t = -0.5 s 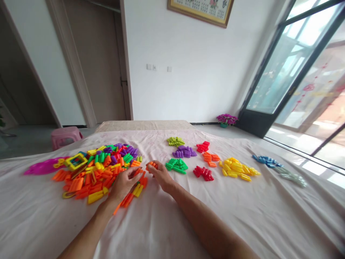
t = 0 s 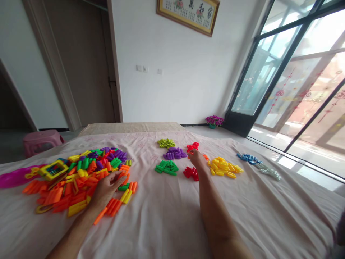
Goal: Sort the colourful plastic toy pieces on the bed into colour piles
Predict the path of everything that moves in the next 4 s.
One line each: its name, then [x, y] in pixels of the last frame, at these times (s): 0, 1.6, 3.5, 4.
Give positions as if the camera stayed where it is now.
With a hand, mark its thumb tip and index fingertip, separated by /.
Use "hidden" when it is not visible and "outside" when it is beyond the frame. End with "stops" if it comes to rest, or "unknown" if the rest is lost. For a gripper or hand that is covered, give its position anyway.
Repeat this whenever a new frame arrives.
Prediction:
orange plastic tube block: [191, 153] [192, 160] [195, 156] hidden
thin orange plastic piece: [122, 175] [28, 187] [31, 186] [30, 185]
left hand: [126, 176]/[125, 173] [34, 191]/[25, 186] [51, 184]/[44, 183] [51, 183]/[46, 182]
right hand: [190, 154]/[190, 153] [193, 158]/[193, 158] [195, 155]/[196, 152] [139, 180]/[133, 176]

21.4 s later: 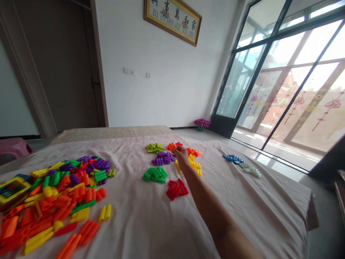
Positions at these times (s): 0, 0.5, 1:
right hand: [172, 149]/[171, 149] [196, 155]/[194, 153] [179, 158]/[177, 156]

